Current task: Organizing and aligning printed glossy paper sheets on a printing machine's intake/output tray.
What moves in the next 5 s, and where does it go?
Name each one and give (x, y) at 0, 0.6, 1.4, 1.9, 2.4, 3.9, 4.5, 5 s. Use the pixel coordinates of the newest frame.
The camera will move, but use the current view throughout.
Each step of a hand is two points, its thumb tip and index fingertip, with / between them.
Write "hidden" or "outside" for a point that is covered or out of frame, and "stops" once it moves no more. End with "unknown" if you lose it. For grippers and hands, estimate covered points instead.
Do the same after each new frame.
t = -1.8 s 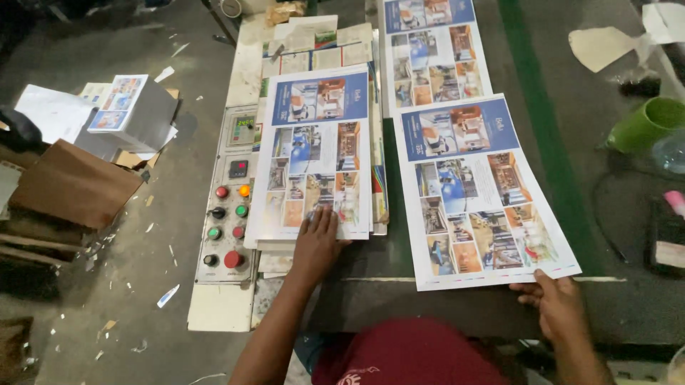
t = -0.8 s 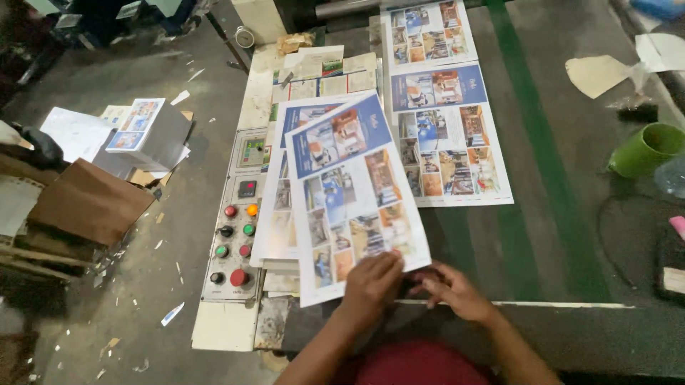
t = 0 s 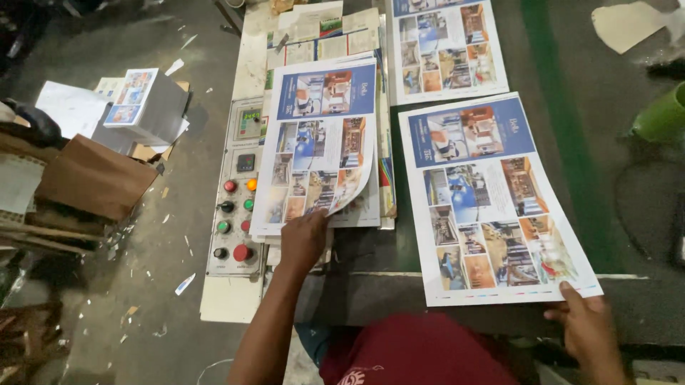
printed glossy sheet: (492, 198) (456, 134) (435, 58) (435, 58) (435, 58) hidden hidden hidden
printed glossy sheet: (321, 144) (312, 157) (422, 180) (475, 198) (453, 140) (417, 5) stops
printed glossy sheet: hidden hidden (302, 162) (318, 158) (308, 160) (467, 190) (448, 127) (436, 72)
printed glossy sheet: hidden hidden hidden hidden hidden (310, 166) (296, 172) (289, 157)
left hand: (328, 223)/(326, 214) (319, 236)/(320, 225) (379, 252)/(373, 237) (330, 239)/(331, 229) (316, 237)/(317, 227) (327, 235)/(326, 231) (324, 240)/(322, 237) (323, 244)/(321, 237)
right hand: (562, 285)/(560, 278) (504, 202)/(499, 199) (516, 245)/(510, 234) (552, 285)/(549, 273) (504, 224)/(501, 218) (531, 276)/(524, 271) (498, 196)/(494, 193) (485, 128)/(481, 128)

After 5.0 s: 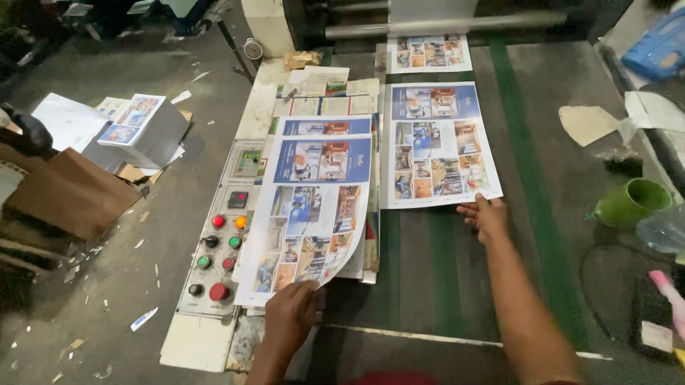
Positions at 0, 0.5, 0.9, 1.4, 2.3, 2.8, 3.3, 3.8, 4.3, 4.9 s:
printed glossy sheet: (439, 142) (429, 83) (425, 42) (425, 42) (425, 42) hidden hidden hidden hidden hidden
printed glossy sheet: (310, 214) (317, 156) (334, 124) (447, 149) (432, 73) (424, 20) (424, 20) (424, 20) hidden hidden
printed glossy sheet: hidden hidden (301, 130) (301, 130) (326, 117) (350, 73) (445, 139) (437, 90) (429, 55) (429, 55)
printed glossy sheet: hidden hidden hidden hidden hidden (278, 162) (278, 162) (316, 163) (346, 167) (441, 199)
left hand: (317, 294)/(315, 286) (324, 279)/(322, 268) (350, 241)/(349, 229) (381, 252)/(378, 236) (320, 253)/(321, 244) (374, 227)/(371, 212) (358, 264)/(348, 236) (331, 243)/(330, 239) (388, 253)/(385, 233) (360, 281)/(344, 249)
right hand: (478, 195)/(474, 194) (466, 130)/(460, 131) (420, 191)/(414, 186) (479, 230)/(471, 226) (464, 119)/(458, 118) (404, 233)/(394, 220) (483, 210)/(477, 207) (466, 150)/(460, 151) (425, 255)/(411, 248) (502, 268)/(499, 263)

